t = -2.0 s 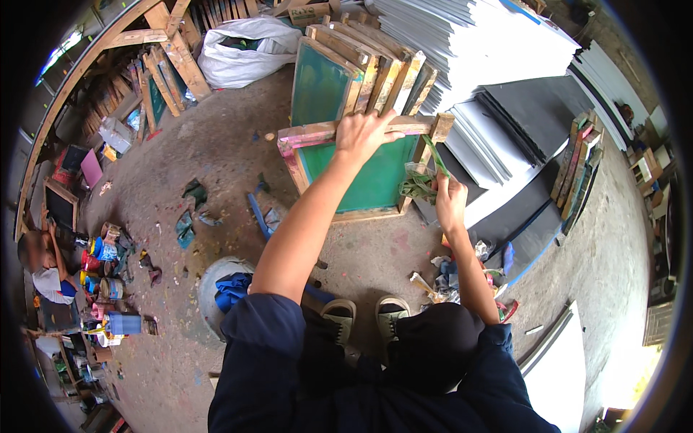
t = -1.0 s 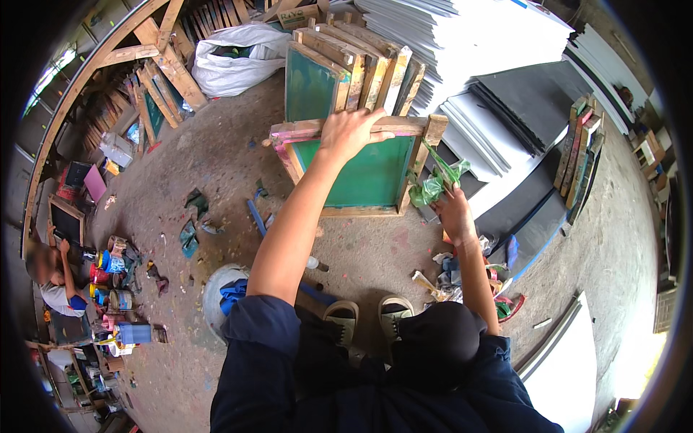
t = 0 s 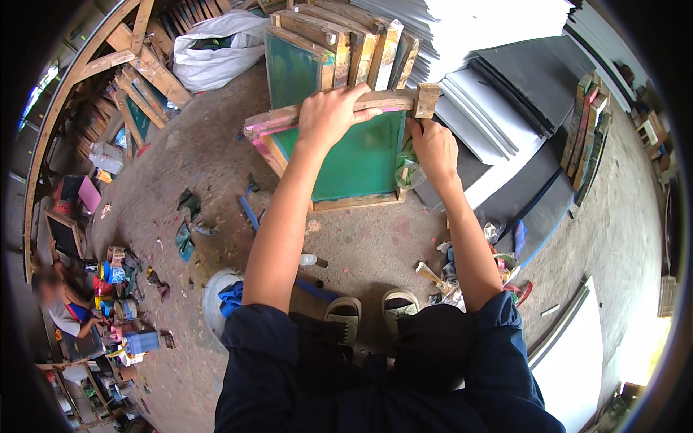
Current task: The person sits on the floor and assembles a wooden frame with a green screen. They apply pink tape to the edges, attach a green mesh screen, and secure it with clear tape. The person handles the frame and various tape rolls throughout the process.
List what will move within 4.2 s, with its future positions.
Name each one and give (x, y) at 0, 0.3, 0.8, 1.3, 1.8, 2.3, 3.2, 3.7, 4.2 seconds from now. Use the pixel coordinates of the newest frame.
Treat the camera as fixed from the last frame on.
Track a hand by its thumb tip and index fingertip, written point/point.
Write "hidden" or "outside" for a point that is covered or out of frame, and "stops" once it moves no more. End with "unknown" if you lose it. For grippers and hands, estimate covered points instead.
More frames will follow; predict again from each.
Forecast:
wooden frame with green screen: (346, 155) (350, 154) (345, 146) (346, 142) stops
crumpled green tape: (408, 170) (413, 166) (438, 152) (443, 154) (476, 185) (511, 265) (481, 233) (473, 264) (469, 268)
left hand: (381, 115)/(364, 90) (379, 112)/(366, 86) (366, 92)/(350, 75) (355, 95)/(354, 69) (458, 215)/(453, 162) (477, 223)/(480, 220) (444, 211)/(451, 210) (460, 263)/(474, 254) (456, 269)/(472, 263)
right hand: (407, 122)/(420, 134) (416, 121)/(421, 134) (448, 131)/(442, 135) (449, 141)/(461, 132) (475, 180)/(492, 172) (521, 265)/(506, 237) (540, 272)/(532, 256) (465, 271)/(478, 252) (464, 269)/(473, 247)

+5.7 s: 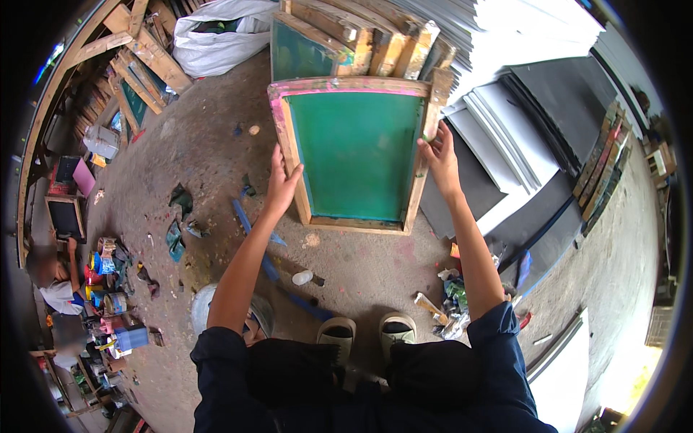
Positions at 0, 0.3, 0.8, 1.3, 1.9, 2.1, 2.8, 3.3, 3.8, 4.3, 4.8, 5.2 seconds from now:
wooden frame with green screen: (355, 155) (359, 157) (369, 190) (366, 194) (369, 188) (369, 188) (369, 185) (370, 181) (356, 169) (356, 158) (343, 156) (348, 158)
clear tape strip: hidden hidden hidden hidden (448, 182) (467, 192) (464, 189) (503, 229) (475, 230) (455, 251) (441, 249) (456, 249)
left hand: (303, 164)/(281, 143) (307, 167)/(278, 145) (394, 161)/(397, 122) (402, 150)/(405, 121) (402, 140)/(404, 113) unknown
right hand: (421, 142)/(442, 125) (419, 128)/(441, 115) (424, 174)/(445, 150) (426, 171)/(444, 181) (477, 168)/(460, 180) (499, 173)/(478, 182) (466, 186)/(460, 198) (533, 236)/(523, 233) (491, 225)/(491, 224) (407, 247)/(424, 241) (413, 229)/(416, 233) (420, 238)/(419, 249)

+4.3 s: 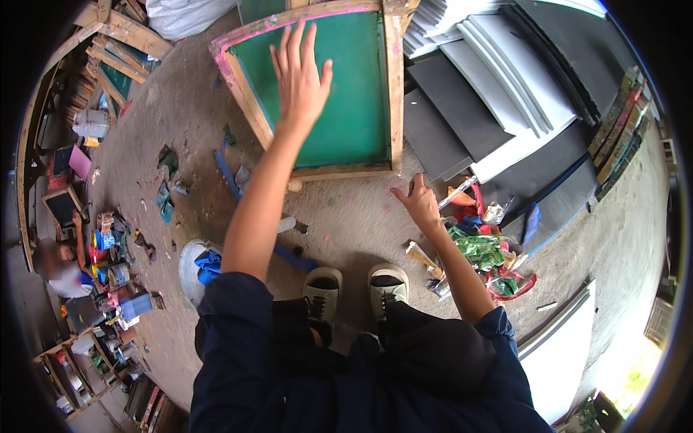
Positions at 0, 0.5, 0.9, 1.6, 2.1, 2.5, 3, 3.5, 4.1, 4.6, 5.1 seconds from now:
wooden frame with green screen: (321, 92) (318, 94) (325, 96) (298, 97) (276, 100) (279, 97) (279, 96) (276, 97) (282, 100) (287, 99) (279, 102)
clear tape strip: (450, 195) (434, 192) (451, 193) (387, 199) (350, 187) (347, 174) (348, 189) (342, 194) (347, 183) (356, 185) (356, 223)
left hand: (335, 66)/(320, 34) (364, 179)/(374, 169) (360, 189)/(372, 178) (375, 207)/(361, 189) (337, 191)/(329, 185) (340, 192)/(331, 185) (345, 190)/(334, 182) (336, 193)/(329, 184) (338, 192)/(328, 181) (342, 196)/(333, 184) (323, 196)/(324, 189)
right hand: (395, 189)/(414, 183) (401, 170)/(406, 174) (410, 179)/(410, 191) (386, 193)/(386, 199) (352, 177)/(356, 182) (358, 169)/(357, 173) (400, 164)/(369, 159) (347, 186)/(352, 177) (352, 184)/(353, 185) (378, 170)/(371, 177) (330, 214)/(349, 204)

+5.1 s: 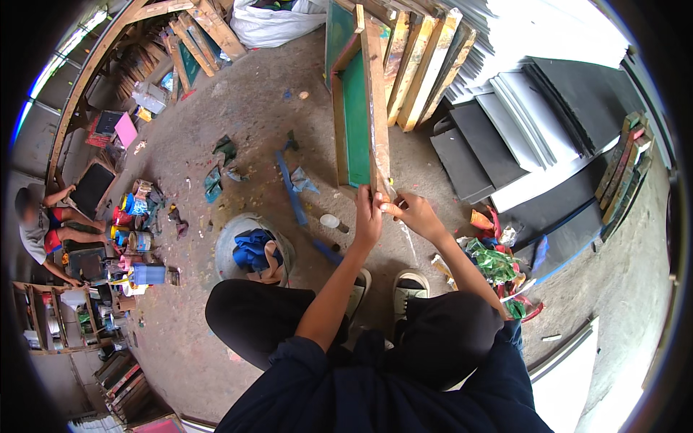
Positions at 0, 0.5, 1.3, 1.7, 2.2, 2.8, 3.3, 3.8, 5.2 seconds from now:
wooden frame with green screen: (360, 115) (341, 110) (361, 153) (368, 158) (356, 188) (361, 215) (380, 192) (383, 172) (354, 177)
clear tape strip: (401, 220) (372, 189) (377, 166) (390, 163) (375, 174) (363, 129) (408, 132) (423, 117) (412, 188)
left hand: (378, 194)/(379, 190) (361, 197)/(371, 189) (386, 196)/(380, 186) (394, 190)/(390, 179) (305, 192)/(334, 176) (307, 141)/(339, 157) (344, 91)/(363, 111) (378, 97)/(363, 81) (355, 89)/(343, 86)
right hand: (383, 206)/(396, 206) (379, 203)/(380, 200) (391, 190)/(396, 193) (405, 180)/(409, 181) (375, 192)/(367, 169) (371, 172)/(360, 111) (404, 147)/(402, 127) (411, 123)/(414, 112) (376, 129)/(385, 122)

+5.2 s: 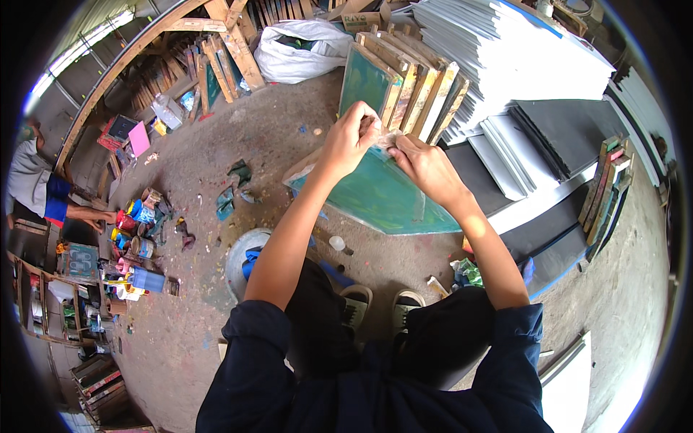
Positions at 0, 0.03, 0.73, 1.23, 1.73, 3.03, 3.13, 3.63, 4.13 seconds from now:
wooden frame with green screen: (374, 191) (374, 191) (377, 189) (383, 195) (378, 189) (383, 196) (386, 199) (384, 188) (388, 188)
clear tape strip: (418, 200) (418, 201) (456, 206) (418, 199) (397, 224) (387, 208) (391, 213) (393, 211) (403, 207)
left hand: (380, 124)/(371, 120) (381, 124)/(372, 121) (322, 117)/(329, 119) (354, 131)/(347, 125) (354, 123)/(344, 120) (372, 139)/(362, 127) (385, 156)/(372, 128) (360, 111)/(340, 96) (368, 122)/(354, 102)
right hand: (394, 154)/(399, 150) (396, 154)/(401, 151) (444, 154)/(440, 159) (423, 163)/(420, 170) (405, 177)/(410, 180) (400, 170)/(406, 171) (403, 171)/(409, 172) (406, 171)/(412, 172) (422, 163)/(423, 168)

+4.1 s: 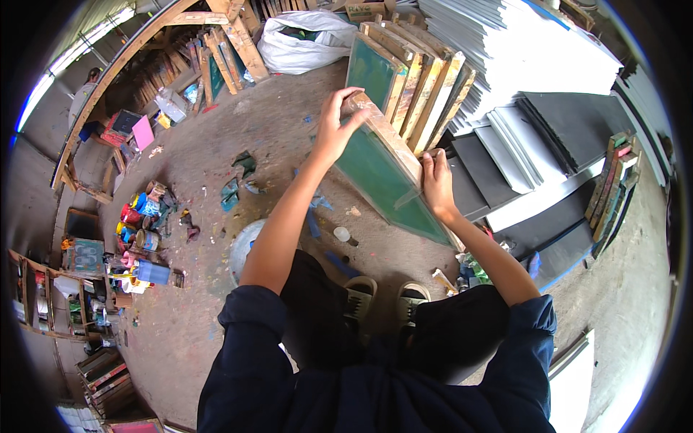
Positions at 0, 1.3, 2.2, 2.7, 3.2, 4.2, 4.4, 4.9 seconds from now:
wooden frame with green screen: (392, 179) (420, 117) (408, 172) (392, 169) (435, 195) (374, 172) (363, 162) (393, 152)
clear tape strip: (407, 198) hidden (475, 170) (463, 198) (428, 197) (386, 168) (427, 162) (456, 170)
left hand: (371, 111)/(356, 92) (314, 91)/(301, 82) (348, 115)/(348, 119) (321, 118)/(326, 120) (406, 130)/(398, 104) (361, 122)/(340, 103) (321, 114)/(310, 100) (299, 93)/(300, 81)
right hand: (426, 154)/(428, 159) (494, 118)/(526, 132) (483, 151)/(500, 149) (454, 183)/(474, 172) (439, 148)/(458, 149) (389, 153)/(409, 149) (436, 139)/(447, 139) (459, 136)/(483, 133)

